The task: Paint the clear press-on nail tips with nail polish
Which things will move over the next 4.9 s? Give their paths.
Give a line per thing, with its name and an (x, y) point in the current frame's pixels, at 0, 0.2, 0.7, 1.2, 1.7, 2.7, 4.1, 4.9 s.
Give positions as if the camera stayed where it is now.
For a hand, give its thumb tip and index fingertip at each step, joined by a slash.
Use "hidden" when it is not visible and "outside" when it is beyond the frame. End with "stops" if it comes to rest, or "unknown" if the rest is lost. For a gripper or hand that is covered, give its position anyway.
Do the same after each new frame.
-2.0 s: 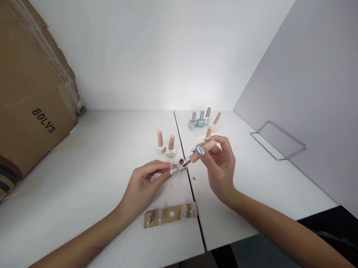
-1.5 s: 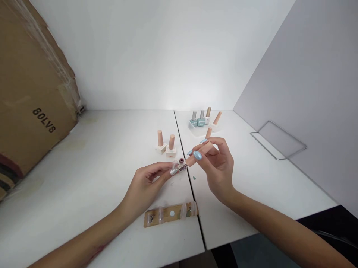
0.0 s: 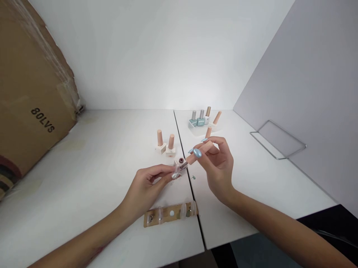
peach nail polish brush cap: (197, 154) (192, 159) (193, 161) (195, 156) (197, 151) (196, 155) (198, 148) (193, 157)
left hand: (177, 173)/(180, 173) (176, 172)/(181, 172) (175, 173)/(182, 171) (173, 174)/(180, 173) (173, 175)/(180, 173) (175, 169)/(178, 171) (173, 169)/(168, 172) (173, 167)/(177, 163)
right hand: (195, 151)/(205, 146) (187, 162)/(198, 153) (187, 163)/(199, 152) (191, 156)/(203, 147) (193, 150)/(205, 144) (192, 154)/(205, 146) (195, 147)/(205, 142) (191, 156)/(202, 149)

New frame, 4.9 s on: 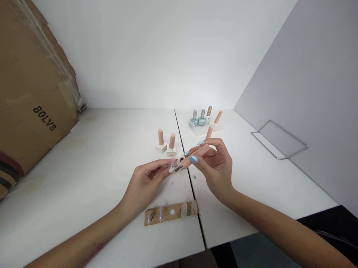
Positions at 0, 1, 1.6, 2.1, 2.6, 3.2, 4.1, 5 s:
peach nail polish brush cap: (194, 156) (200, 146) (195, 157) (195, 157) (198, 150) (199, 148) (194, 157) (193, 155)
clear nail tip on a small stand: (173, 165) (178, 172) (180, 176) (178, 171) (176, 169) stops
left hand: (174, 166)/(177, 163) (172, 172)/(181, 171) (171, 176)/(183, 174) (171, 172)/(179, 171) (174, 171)/(178, 170) stops
right hand: (191, 156)/(202, 148) (197, 144)/(206, 141) (191, 156)/(203, 148) (193, 157)/(204, 148) (196, 149)/(206, 143) (197, 145)/(207, 141) (190, 157)/(201, 148) (190, 155)/(200, 147)

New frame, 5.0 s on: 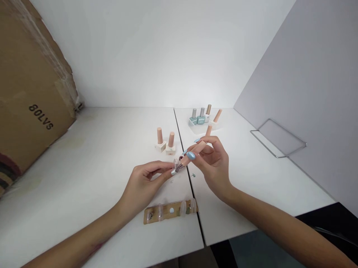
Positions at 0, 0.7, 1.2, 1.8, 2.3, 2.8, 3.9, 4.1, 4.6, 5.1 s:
peach nail polish brush cap: (191, 153) (192, 155) (193, 157) (195, 155) (198, 147) (197, 146) (194, 157) (194, 152) (199, 147) (199, 147)
clear nail tip on a small stand: (176, 166) (177, 168) (177, 168) (178, 170) (179, 172) (181, 174) (176, 169) (176, 168) (172, 164) (168, 166)
left hand: (174, 170)/(178, 169) (175, 170)/(180, 169) (174, 170)/(181, 169) (174, 171)/(182, 169) (174, 173)/(182, 171) (173, 175)/(183, 174) (175, 171)/(178, 171) (175, 172)/(178, 171) (174, 168)/(178, 166) (171, 168)/(174, 163)
right hand: (189, 153)/(199, 145) (187, 157)/(199, 147) (189, 158)/(201, 148) (190, 156)/(203, 146) (194, 147)/(206, 141) (193, 145)/(204, 140) (189, 159)/(202, 148) (191, 150)/(202, 146) (197, 144)/(208, 141) (197, 145)/(208, 141)

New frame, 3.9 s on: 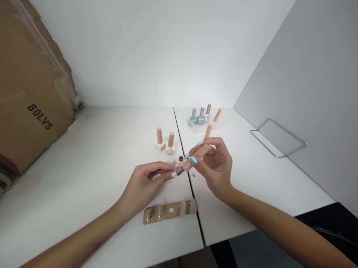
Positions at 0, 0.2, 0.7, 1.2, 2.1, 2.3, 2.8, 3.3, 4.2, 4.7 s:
peach nail polish brush cap: (195, 157) (195, 152) (200, 147) (199, 147) (197, 152) (193, 155) (197, 150) (196, 152) (200, 146) (198, 148)
clear nail tip on a small stand: (176, 169) (176, 168) (172, 164) (168, 166) (171, 165) (173, 166) (175, 169) (176, 171) (177, 172) (175, 168)
left hand: (175, 171)/(178, 171) (175, 172)/(178, 171) (174, 168)/(178, 166) (172, 168)/(174, 163) (172, 167)/(177, 163) (173, 168)/(179, 163) (174, 170)/(180, 167) (174, 172)/(181, 169) (173, 173)/(180, 168) (173, 171)/(178, 170)
right hand: (189, 159)/(203, 148) (192, 150)/(203, 145) (197, 144)/(209, 141) (198, 145)/(209, 141) (194, 150)/(206, 143) (191, 155)/(201, 147) (194, 147)/(204, 143) (193, 149)/(203, 143) (196, 145)/(207, 141) (195, 146)/(206, 142)

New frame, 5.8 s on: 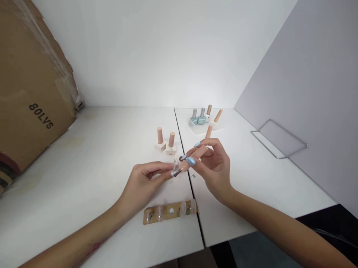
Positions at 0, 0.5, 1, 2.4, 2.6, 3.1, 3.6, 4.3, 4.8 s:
peach nail polish brush cap: (192, 159) (192, 157) (198, 147) (194, 149) (194, 151) (196, 151) (196, 152) (196, 149) (191, 153)
left hand: (175, 170)/(178, 173) (176, 171)/(179, 170) (173, 169)/(176, 166) (174, 173)/(179, 171) (174, 174)/(179, 172) (174, 174)/(180, 170) (175, 175)/(181, 172) (175, 172)/(178, 171) (175, 170)/(178, 169)
right hand: (188, 158)/(199, 150) (189, 155)/(199, 148) (195, 142)/(205, 142) (191, 146)/(201, 143) (192, 149)/(202, 145) (192, 149)/(203, 144) (192, 149)/(204, 144) (193, 147)/(204, 141) (189, 150)/(199, 146)

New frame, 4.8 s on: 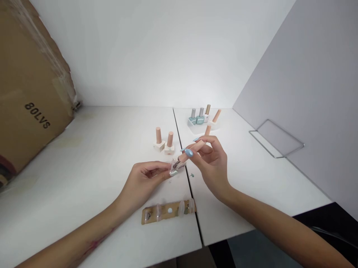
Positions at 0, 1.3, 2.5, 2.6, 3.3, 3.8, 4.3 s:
peach nail polish brush cap: (190, 153) (197, 145) (196, 146) (196, 146) (189, 152) (191, 149) (192, 149)
clear nail tip on a small stand: (173, 166) (168, 165) (164, 168) (166, 167) (172, 167) (172, 169) (174, 171)
left hand: (175, 170)/(177, 168) (171, 169)/(168, 170) (172, 173)/(162, 176) (173, 172)/(164, 174) (174, 172)/(171, 177) (176, 173)/(174, 176) (175, 173)/(175, 175)
right hand: (188, 149)/(198, 146) (195, 141)/(203, 140) (194, 141)/(202, 141) (195, 141)/(203, 141) (187, 149)/(197, 145) (188, 146)/(199, 143) (188, 146)/(199, 145)

